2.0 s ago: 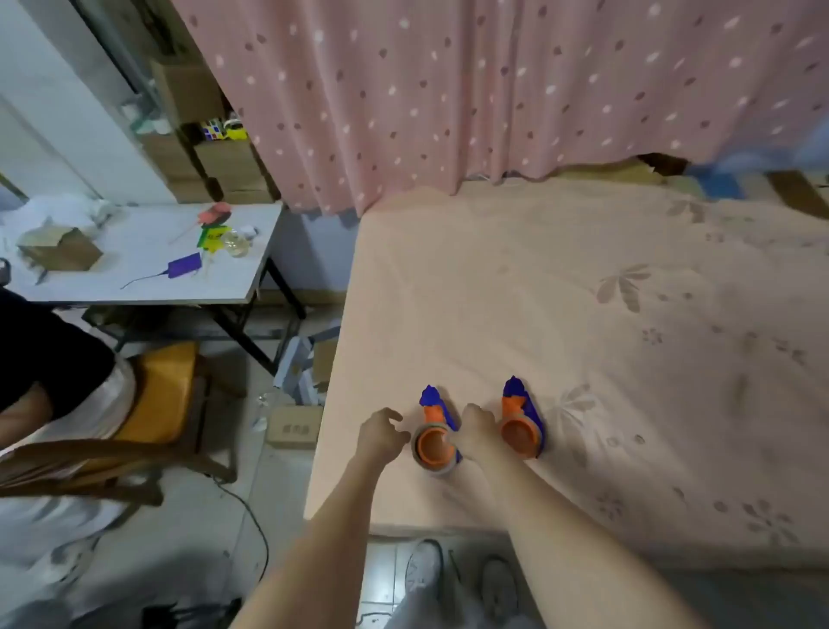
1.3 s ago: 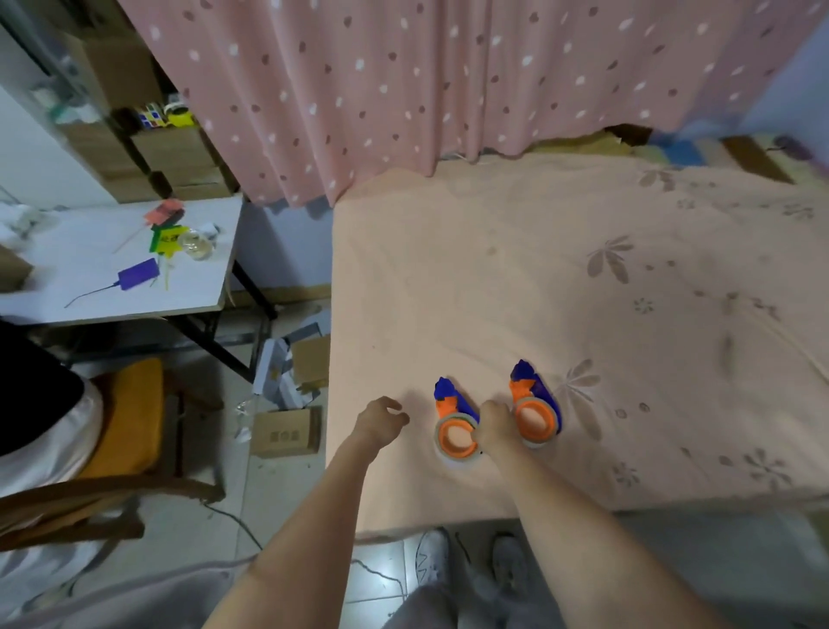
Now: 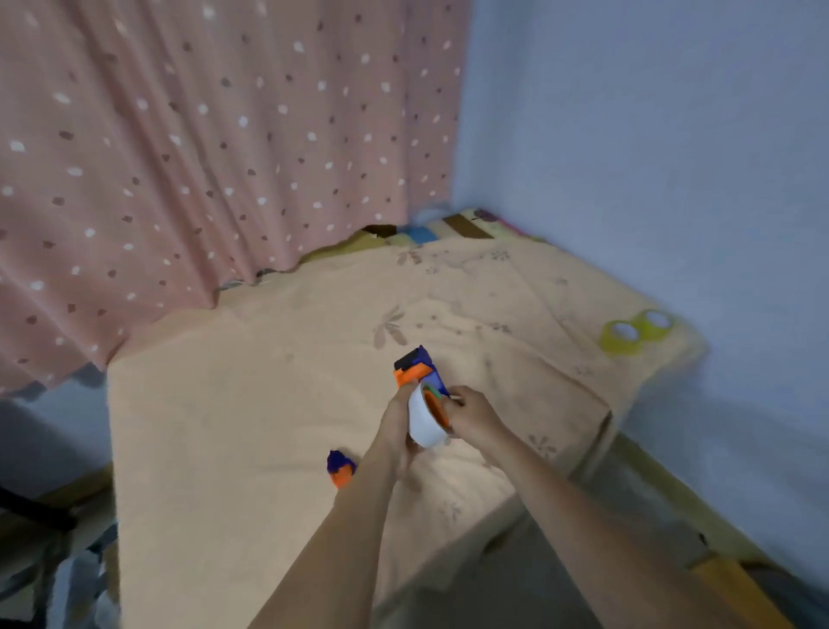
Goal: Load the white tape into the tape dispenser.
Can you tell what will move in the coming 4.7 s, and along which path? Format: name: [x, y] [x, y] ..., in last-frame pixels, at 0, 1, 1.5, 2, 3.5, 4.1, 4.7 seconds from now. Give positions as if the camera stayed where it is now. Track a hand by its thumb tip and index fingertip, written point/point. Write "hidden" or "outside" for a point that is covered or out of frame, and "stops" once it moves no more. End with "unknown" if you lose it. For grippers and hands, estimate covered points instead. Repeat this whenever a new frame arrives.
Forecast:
blue and orange tape dispenser: [422, 383] [592, 301] [580, 272] [588, 249] [598, 252] [588, 253] [561, 280]
white tape roll: [427, 416] [588, 333] [583, 300] [598, 267] [610, 266] [602, 265] [593, 284]
left hand: [427, 376]/[440, 387] [594, 301]/[600, 313] [585, 277]/[587, 282] [593, 252]/[583, 253] [602, 250]/[603, 257] [584, 253]/[593, 257] [558, 275]/[556, 279]
right hand: [429, 389]/[435, 403] [585, 307]/[592, 312] [577, 281]/[582, 280] [602, 256]/[597, 253] [611, 237]/[611, 231] [609, 271]/[591, 254] [595, 293]/[588, 271]

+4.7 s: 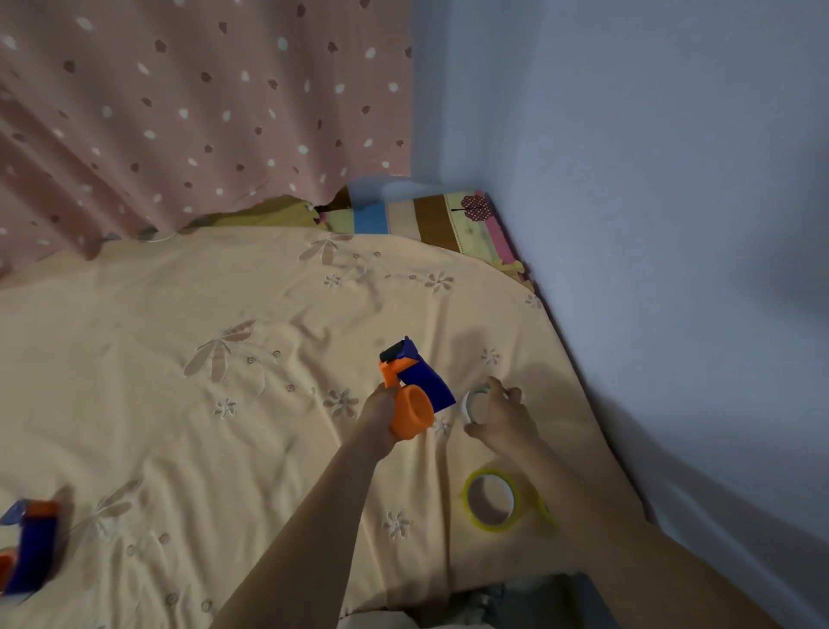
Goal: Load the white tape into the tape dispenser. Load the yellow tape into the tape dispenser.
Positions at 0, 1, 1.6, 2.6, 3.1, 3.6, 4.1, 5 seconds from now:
blue and orange tape dispenser: [413, 386] [394, 395] [391, 402] [396, 347] [371, 343] [361, 331] [345, 362] [83, 445]
white tape roll: [477, 407] [466, 433] stops
yellow tape roll: [492, 499] [482, 500] [469, 473] [381, 397] [355, 387] [346, 385] [334, 411] [42, 506]
left hand: [403, 381]/[415, 379] [385, 394]/[381, 390] [382, 406]/[377, 398] [344, 360]/[385, 357] [353, 407]/[360, 359] [358, 414]/[352, 350] [339, 436]/[338, 383] outside/[9, 504]
right hand: [464, 427]/[491, 378] [454, 506]/[491, 457] [453, 498]/[475, 448] [370, 401]/[387, 362] [395, 348]/[394, 335] [330, 362]/[336, 349] [377, 347]/[387, 331] [40, 508]/[56, 498]

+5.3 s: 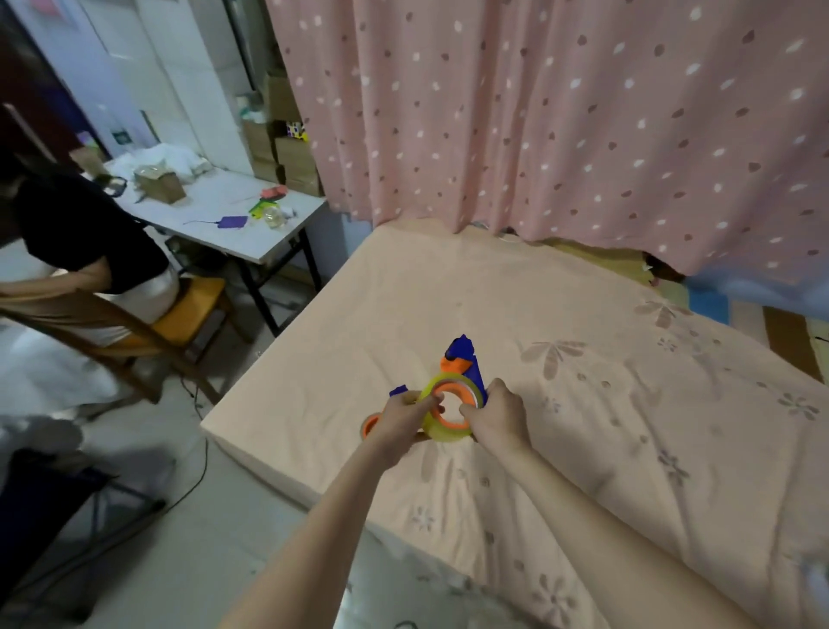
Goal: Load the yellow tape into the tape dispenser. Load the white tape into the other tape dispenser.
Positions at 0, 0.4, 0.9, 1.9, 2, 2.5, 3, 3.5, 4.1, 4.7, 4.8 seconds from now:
blue and orange tape dispenser: [460, 377] [408, 364] [368, 349] [332, 393] [335, 394] [328, 385] [327, 381] [327, 381] hidden hidden hidden
blue and orange tape dispenser: [385, 411] [385, 411] [385, 411] [385, 411] [385, 411] [393, 407] [398, 415] [439, 407] [642, 536] [775, 573] [784, 577]
white tape roll: [372, 427] [372, 427] [372, 427] [372, 427] [372, 427] [366, 427] [380, 429] [405, 417] [599, 546] [732, 577] [744, 582]
yellow tape roll: [449, 407] [402, 389] [356, 367] [310, 406] [314, 406] [307, 395] [306, 394] [306, 394] hidden hidden hidden
left hand: [441, 395]/[441, 410] [397, 374]/[395, 390] [345, 350]/[344, 364] [272, 382]/[281, 392] [275, 382]/[285, 389] [301, 360]/[302, 366] [349, 386]/[355, 395] [420, 382]/[428, 407] [633, 518]/[637, 551] [758, 540]/[778, 575] [768, 545]/[786, 580]
right hand: [464, 408]/[482, 405] [414, 379]/[431, 376] [364, 359]/[376, 354] [312, 396]/[329, 391] [315, 395]/[334, 389] [383, 401]/[397, 398] [397, 411]/[407, 412] [414, 415]/[417, 416] [624, 558]/[625, 554] [785, 614]/[793, 604] [798, 616]/[804, 607]

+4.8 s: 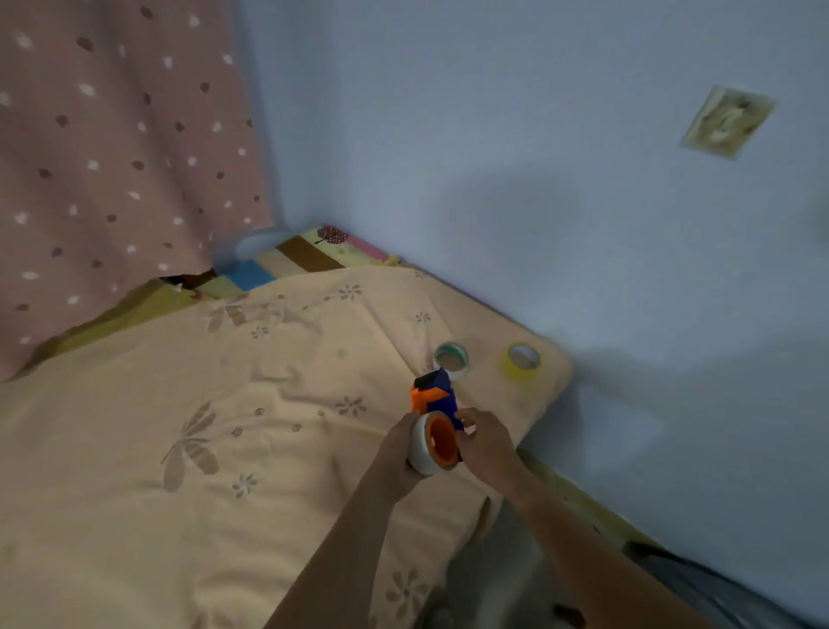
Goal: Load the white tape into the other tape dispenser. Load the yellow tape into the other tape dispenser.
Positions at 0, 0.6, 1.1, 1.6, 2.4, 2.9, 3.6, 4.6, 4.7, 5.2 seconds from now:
blue and orange tape dispenser: [437, 407] [464, 341] [457, 316] [442, 309] [426, 330] [425, 335] [430, 344] [427, 295] [423, 299] [417, 299]
white tape roll: [434, 442] [475, 366] [474, 336] [471, 317] [480, 329] stops
yellow tape roll: [522, 361] [522, 361] [522, 361] [522, 361] [522, 361] [522, 361] [506, 349] [453, 313] [450, 318] [441, 317]
left hand: [419, 412]/[439, 416] [466, 341]/[478, 344] [463, 316]/[472, 320] [450, 299]/[459, 301] [434, 316]/[423, 323] [433, 319]/[421, 326] [440, 329]/[428, 335] [474, 299]/[438, 292] [472, 305]/[437, 296] [461, 306]/[436, 295]
right hand: [458, 429]/[454, 417] [485, 346]/[482, 348] [476, 336]/[469, 316] [473, 319]/[463, 299] [485, 334]/[477, 314] [487, 331]/[482, 310] [508, 358]/[500, 337] [461, 303]/[442, 290] [459, 298]/[442, 294] [446, 312]/[444, 315]

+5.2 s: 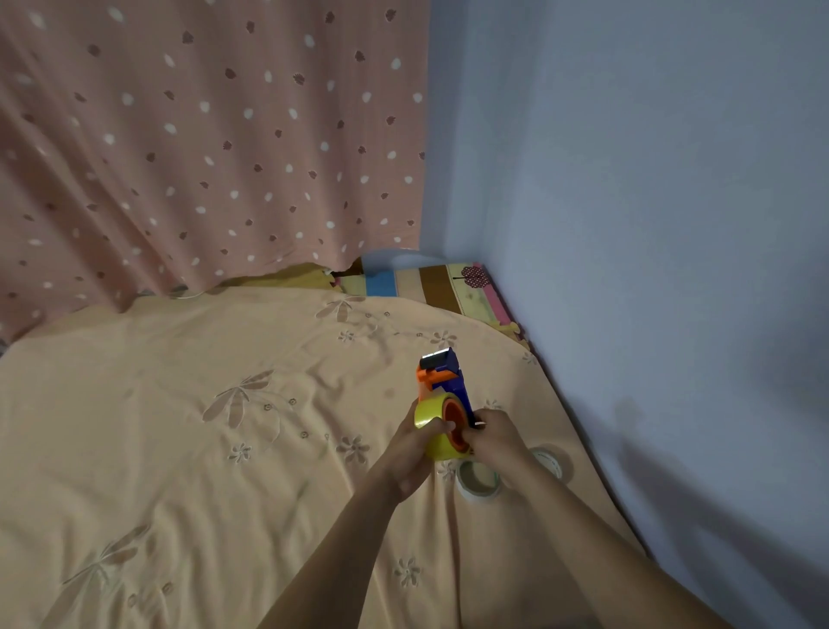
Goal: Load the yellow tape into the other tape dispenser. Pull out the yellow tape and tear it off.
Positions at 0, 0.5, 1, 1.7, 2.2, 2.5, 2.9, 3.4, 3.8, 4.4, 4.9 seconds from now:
blue and orange tape dispenser: [443, 389] [386, 401] [301, 453] [105, 577] outside outside outside outside outside outside outside
yellow tape roll: [443, 425] [380, 434] [303, 489] [125, 614] outside outside outside outside outside outside outside
left hand: [455, 429]/[451, 398] [376, 424]/[381, 419] [277, 480]/[291, 485] [66, 627]/[98, 620] outside outside outside outside outside outside outside
right hand: [453, 424]/[455, 424] [395, 431]/[402, 435] [317, 481]/[327, 480] [134, 599]/[154, 589] outside outside outside outside outside outside outside

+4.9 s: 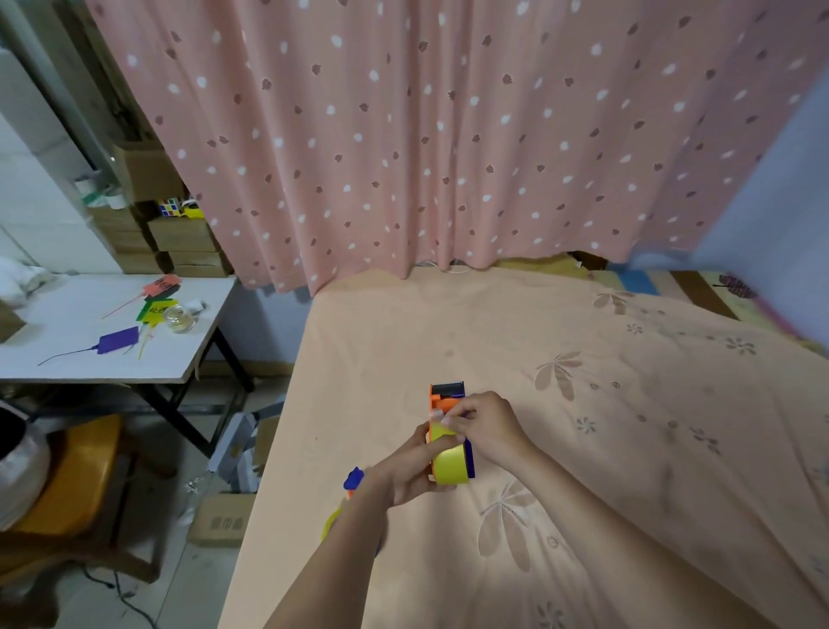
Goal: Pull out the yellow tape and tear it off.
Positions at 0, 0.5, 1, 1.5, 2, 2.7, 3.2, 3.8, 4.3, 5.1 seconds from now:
blue and orange tape dispenser: [447, 415] [447, 408] [438, 403] [440, 405] [443, 406] [443, 419] [448, 425] [447, 432] [451, 422] [448, 405]
yellow tape roll: [448, 455] [448, 445] [443, 443] [444, 442] [444, 444] [441, 458] [443, 466] [438, 471] [438, 461] [436, 445]
left hand: [467, 439]/[452, 426] [469, 440]/[443, 409] [464, 421]/[449, 404] [461, 424]/[443, 410] [464, 438]/[443, 409] [458, 467]/[442, 422] [459, 479]/[445, 425] [450, 491]/[447, 430] [446, 488]/[452, 422] [446, 460]/[456, 430]
right hand: [443, 421]/[443, 424] [447, 402]/[446, 407] [439, 394]/[440, 399] [453, 383]/[452, 390] [471, 362]/[459, 369] [472, 372]/[459, 373] [447, 365]/[447, 370] [462, 361]/[463, 366] [479, 348]/[471, 350] [463, 378]/[448, 372]

